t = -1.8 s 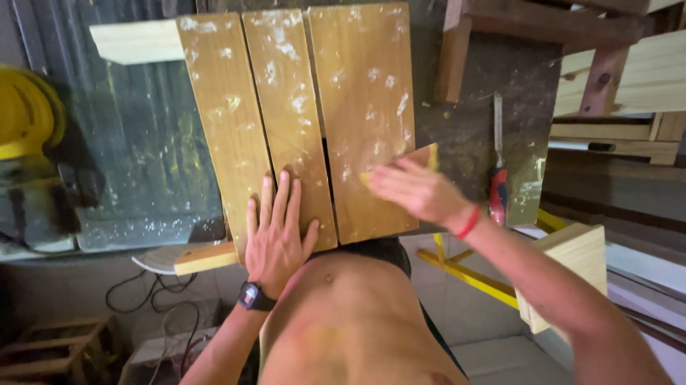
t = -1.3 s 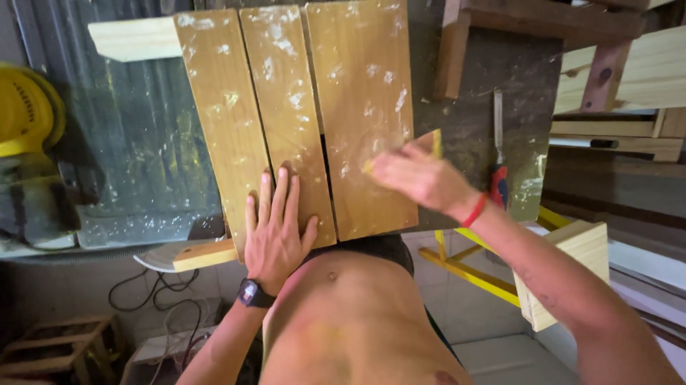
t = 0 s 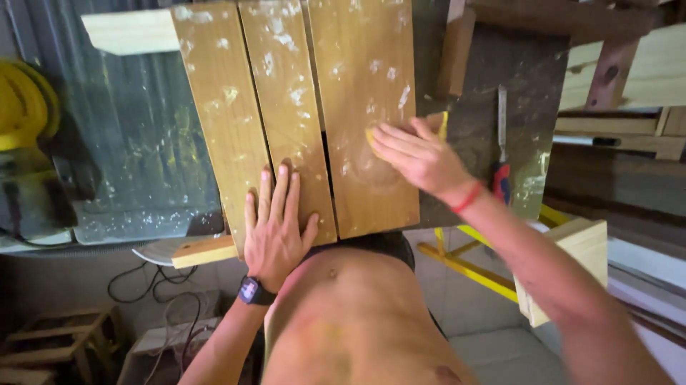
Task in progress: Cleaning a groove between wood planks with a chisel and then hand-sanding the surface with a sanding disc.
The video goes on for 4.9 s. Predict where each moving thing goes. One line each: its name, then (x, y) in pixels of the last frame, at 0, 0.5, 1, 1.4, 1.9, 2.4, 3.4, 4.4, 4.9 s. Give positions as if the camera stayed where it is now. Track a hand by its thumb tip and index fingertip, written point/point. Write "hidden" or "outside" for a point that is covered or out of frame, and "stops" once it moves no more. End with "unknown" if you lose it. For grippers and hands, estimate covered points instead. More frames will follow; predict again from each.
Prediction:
yellow and red-brown sanding disc: (411, 132) (414, 131) (420, 127) (501, 161) (487, 179) (391, 177) (396, 160) (405, 146) (404, 143)
left hand: (316, 215)/(296, 175) (316, 216)/(297, 176) (319, 214)/(299, 173) (427, 214)/(424, 177) (410, 239)/(392, 230) (347, 207)/(335, 159) stops
right hand: (388, 166)/(371, 157) (393, 164)/(375, 155) (393, 158)/(374, 149) (493, 172)/(495, 154) (489, 177)/(497, 157) (376, 180)/(365, 173) (379, 175)/(369, 168) (385, 168)/(375, 164) (386, 166)/(374, 161)

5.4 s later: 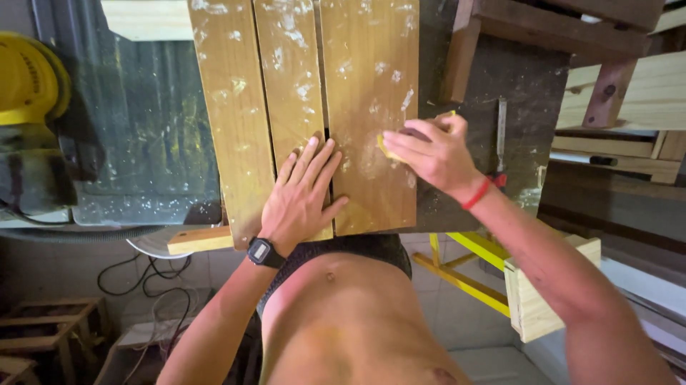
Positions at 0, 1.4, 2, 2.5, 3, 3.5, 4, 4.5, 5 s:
yellow and red-brown sanding disc: (415, 135) (409, 143) (403, 151) (471, 155) (514, 200) (487, 201) (477, 194) (459, 193) (407, 186)
left hand: (348, 200)/(339, 154) (348, 199)/(340, 153) (348, 200)/(341, 154) (382, 191)/(365, 136) (431, 242)/(437, 202) (376, 263)/(381, 249) (338, 219)/(340, 207) (335, 213)/(334, 197) (332, 212)/(332, 196)
right hand: (393, 157)/(385, 154) (393, 162)/(380, 158) (387, 165)/(377, 161) (450, 164)/(440, 155) (514, 201)/(520, 186) (493, 197)/(501, 179) (467, 189)/(477, 174) (450, 190)/(457, 174) (398, 187)/(395, 176)

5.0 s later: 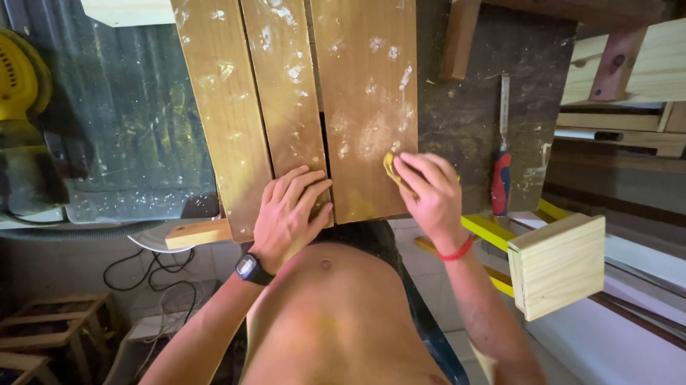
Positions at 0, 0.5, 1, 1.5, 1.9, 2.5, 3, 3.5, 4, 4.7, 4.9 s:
yellow and red-brown sanding disc: (405, 171) (390, 154) (394, 136) (400, 132) (391, 148) (401, 139) (400, 136) (390, 130) (401, 132) stops
left hand: (329, 201)/(327, 185) (331, 203)/(325, 183) (339, 210)/(325, 185) stops
right hand: (396, 172)/(392, 161) (376, 155)/(373, 147) (379, 147)/(378, 138) (384, 144)/(380, 137) (377, 153)/(374, 148) (386, 143)/(379, 135) (385, 142)/(378, 134) (376, 138)/(369, 127) (386, 141)/(380, 133) stops

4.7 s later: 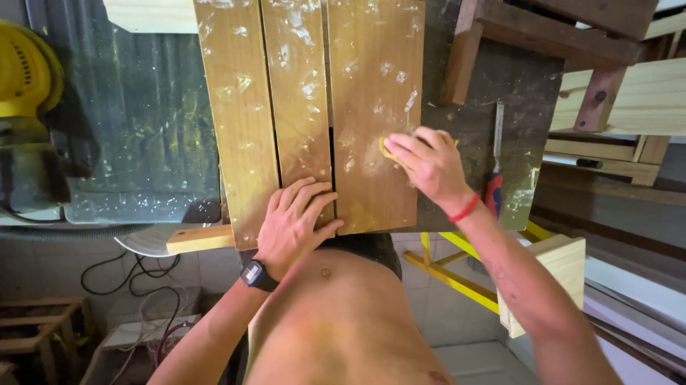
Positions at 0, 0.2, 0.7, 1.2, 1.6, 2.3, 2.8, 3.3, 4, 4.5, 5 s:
yellow and red-brown sanding disc: (406, 149) (404, 153) (403, 162) (377, 163) (368, 180) (367, 186) (379, 159) (456, 191) (476, 175) (471, 170) (471, 170)
left hand: (343, 219)/(332, 197) (344, 218)/(333, 197) (346, 220)/(336, 196) (349, 231)/(338, 174) (347, 230)/(341, 172) (349, 213)/(336, 172) (350, 216)/(335, 173) (356, 217)/(340, 162) (397, 202)/(386, 150) (408, 252)/(401, 210) (403, 253)/(401, 215)
right hand: (390, 155)/(386, 149) (387, 157)/(384, 151) (407, 168)/(401, 149) (370, 169)/(384, 148) (350, 176)/(377, 150) (361, 183)/(384, 153) (364, 159)/(389, 135) (444, 189)/(467, 168) (466, 175)/(486, 151) (395, 193)/(387, 161) (397, 174)/(386, 141)

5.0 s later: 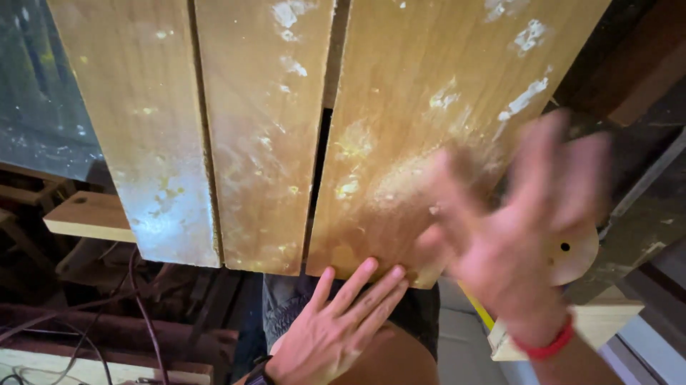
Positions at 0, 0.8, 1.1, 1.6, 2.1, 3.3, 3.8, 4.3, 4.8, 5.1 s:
yellow and red-brown sanding disc: (560, 246) (574, 225) (568, 173) (516, 123) (471, 161) (473, 157) (476, 152) (482, 131) (488, 108) (497, 93)
left hand: (391, 329)/(408, 282) (429, 314)/(438, 255) (414, 310)/(432, 272) (453, 281)/(441, 232) (447, 269)/(444, 227) stops
right hand: (422, 242)/(428, 160) (544, 239)/(553, 218) (540, 204)/(514, 201) (455, 155)/(451, 148) (430, 173)/(425, 171) (432, 171)/(431, 169) (442, 162)/(433, 172) (439, 160)/(431, 164) (444, 160)/(440, 165) (444, 151)/(445, 154)

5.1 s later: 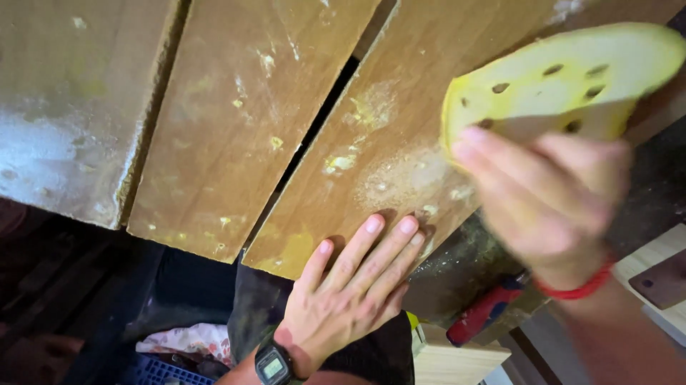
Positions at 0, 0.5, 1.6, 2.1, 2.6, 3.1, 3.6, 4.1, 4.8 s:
yellow and red-brown sanding disc: (552, 94) (544, 103) (578, 216) (599, 254) (574, 264) (540, 264) (500, 239) (528, 192) (521, 149)
left hand: (408, 281)/(425, 236) (409, 283)/(425, 236) (435, 248)/(375, 159) (439, 337)/(447, 336) (439, 254)/(428, 181) (437, 242)/(426, 189) (448, 244)/(439, 182) (439, 296)/(368, 305) (424, 300)/(362, 311)
right hand: (456, 151)/(458, 154) (462, 153)/(449, 163) (613, 270)/(611, 253) (682, 293)/(661, 246) (638, 293)/(614, 267) (568, 286)/(557, 271) (495, 267)/(516, 278) (467, 232)/(454, 197) (466, 181)/(458, 153)

